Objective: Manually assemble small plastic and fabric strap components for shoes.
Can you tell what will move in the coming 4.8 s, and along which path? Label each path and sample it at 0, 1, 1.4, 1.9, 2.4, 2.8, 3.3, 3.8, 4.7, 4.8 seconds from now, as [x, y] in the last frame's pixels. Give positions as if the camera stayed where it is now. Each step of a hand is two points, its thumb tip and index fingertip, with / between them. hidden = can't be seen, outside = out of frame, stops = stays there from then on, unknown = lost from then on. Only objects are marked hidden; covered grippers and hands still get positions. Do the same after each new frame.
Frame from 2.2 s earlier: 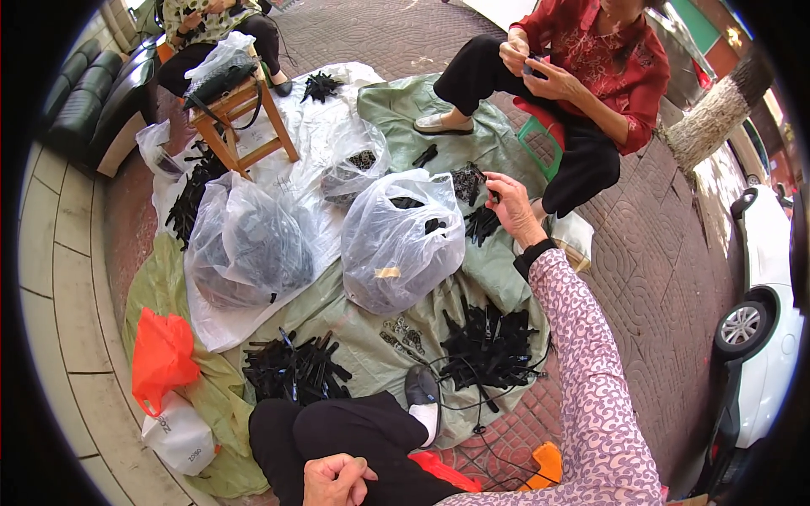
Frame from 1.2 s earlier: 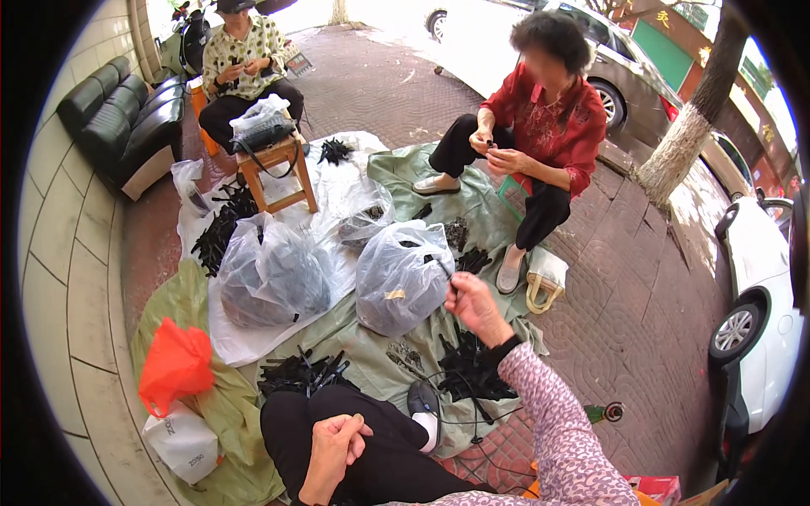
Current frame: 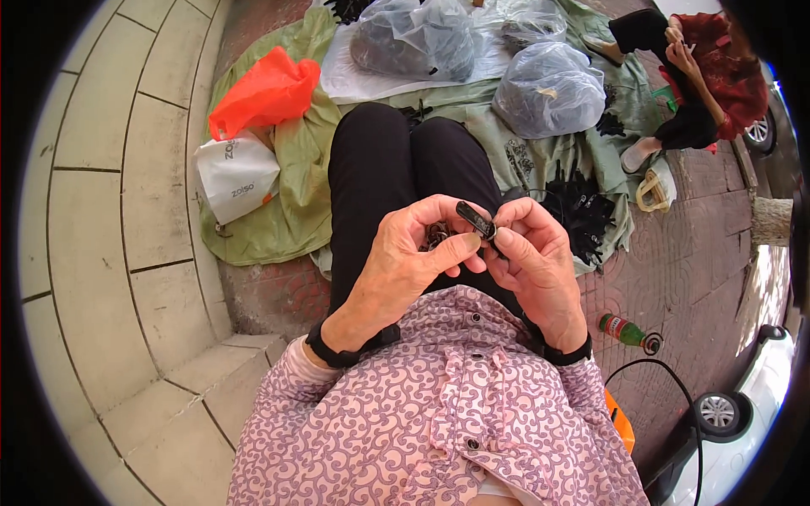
black strap with metal buckle: [486, 229] [489, 221] [483, 226] [480, 244] [482, 257] [479, 261] [483, 263] [482, 260] [476, 245] [476, 243]
handful of small metal buckles: [437, 235] [433, 219] [431, 213] [432, 221] [436, 229] [430, 227] [423, 224] [426, 231] stops
left hand: [476, 241]/[482, 218] [465, 198]/[477, 206] [472, 198]/[468, 214] [473, 204]/[466, 227] [479, 213]/[469, 238] [473, 214]/[467, 237] [467, 198]/[462, 227] [471, 210]/[459, 241] [464, 211]/[447, 236] [464, 211]/[445, 235]
right hand: [503, 228]/[502, 224] [505, 224]/[496, 218] [501, 226]/[490, 219] [481, 254]/[482, 236] [480, 266]/[488, 253] [477, 271]/[487, 256] [480, 274]/[489, 257] [481, 268]/[490, 254] [476, 260]/[486, 242] [476, 258]/[486, 239]

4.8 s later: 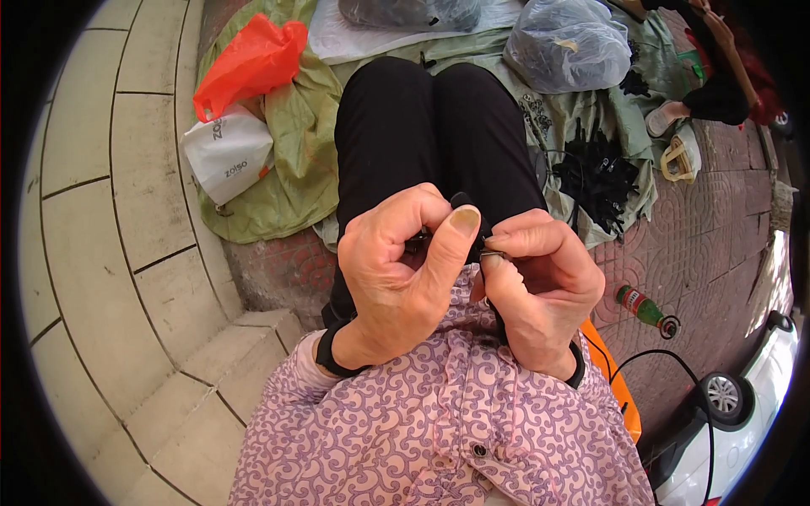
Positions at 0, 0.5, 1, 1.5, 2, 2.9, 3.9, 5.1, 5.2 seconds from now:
black strap with metal buckle: [483, 249] [479, 231] [484, 237] [486, 238] [451, 217] [467, 236] [472, 255] [467, 316] [465, 301]
handful of small metal buckles: [416, 242] hidden hidden hidden hidden [421, 221] [421, 267] hidden hidden
left hand: [468, 211]/[444, 241] [463, 211]/[439, 244] [466, 214]/[444, 236] [473, 219]/[452, 232] [447, 214]/[428, 229] [470, 207]/[450, 202] [465, 270]/[465, 241] [429, 308]/[430, 327] [426, 286]/[432, 302]
right hand: [483, 263]/[497, 244] [481, 240]/[494, 229] [490, 239]/[499, 227] [492, 238]/[499, 221] [465, 220]/[459, 218] [472, 217]/[469, 214] [492, 267]/[487, 236] [493, 321]/[504, 302] [498, 310]/[508, 292]

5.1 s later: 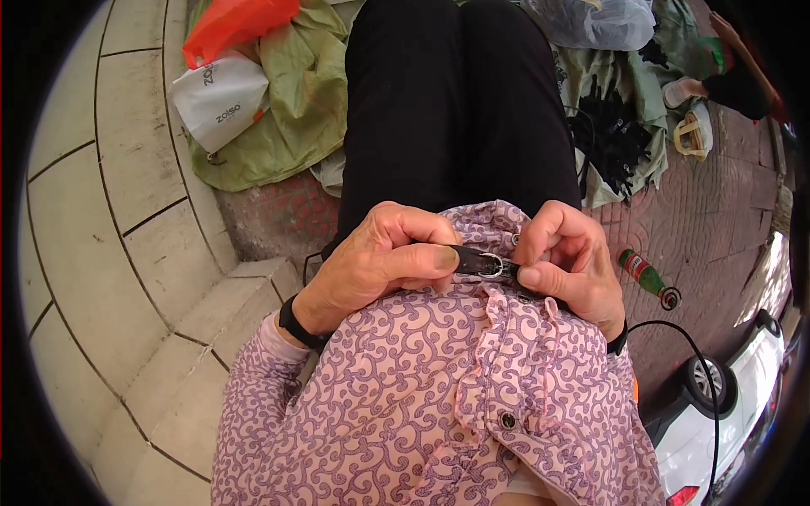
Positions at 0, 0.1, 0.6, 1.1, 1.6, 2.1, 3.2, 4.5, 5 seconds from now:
black strap with metal buckle: [491, 266] [490, 249] [504, 167] [505, 164] [505, 174] [515, 180] [480, 167] [533, 187] [525, 206]
left hand: [450, 255]/[450, 276] [447, 230]/[453, 248] [506, 179]/[521, 180] [494, 183]/[492, 176] [495, 192]/[493, 188] [504, 200]/[504, 195] [475, 176]/[482, 187] [517, 209]/[507, 211] [513, 210]/[500, 236]
right hand: [518, 273]/[529, 252] [525, 261]/[535, 242] [524, 197]/[538, 182] [544, 165]/[527, 158] [530, 181]/[534, 191] [539, 166]/[534, 178] [666, 143]/[595, 86] [557, 161]/[551, 164] [531, 228]/[533, 182]

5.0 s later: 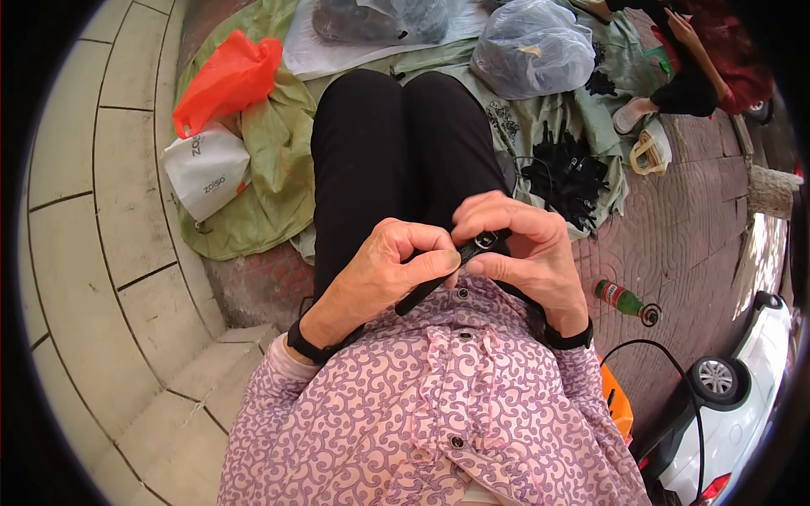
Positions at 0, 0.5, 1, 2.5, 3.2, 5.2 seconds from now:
black strap with metal buckle: [466, 253] [493, 284] hidden hidden hidden hidden
glossy black strap: hidden hidden hidden [471, 111] [500, 228] [459, 244]
handful of small metal buckles: hidden hidden [424, 231] hidden hidden [392, 221]
left hand: [456, 258]/[449, 282] [469, 272]/[456, 297] [428, 233]/[451, 229] [406, 197]/[430, 209] [486, 259]/[495, 258] [426, 207]/[433, 198]
right hand: [473, 271]/[467, 231] [504, 294]/[507, 274] [571, 200]/[573, 197] [489, 121]/[486, 115] [537, 210]/[525, 181] [446, 215]/[446, 219]

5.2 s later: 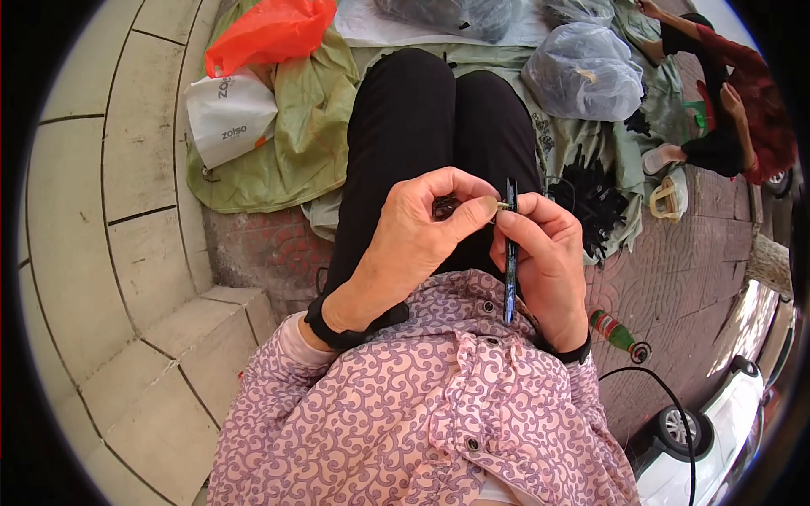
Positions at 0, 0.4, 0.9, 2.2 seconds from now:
glossy black strap: [511, 247] [512, 251] [502, 240] [492, 257]
handful of small metal buckles: [444, 207] [445, 210] [452, 220] [441, 246]
small silver buckle: [501, 205] [497, 213] [494, 191] [487, 255]
left hand: [486, 202]/[490, 194] [491, 204]/[488, 209] [469, 172]/[481, 189] [485, 236]/[466, 246]
right hand: [504, 214]/[502, 219] [500, 221]/[496, 221] [505, 226]/[483, 228] [478, 261]/[487, 241]

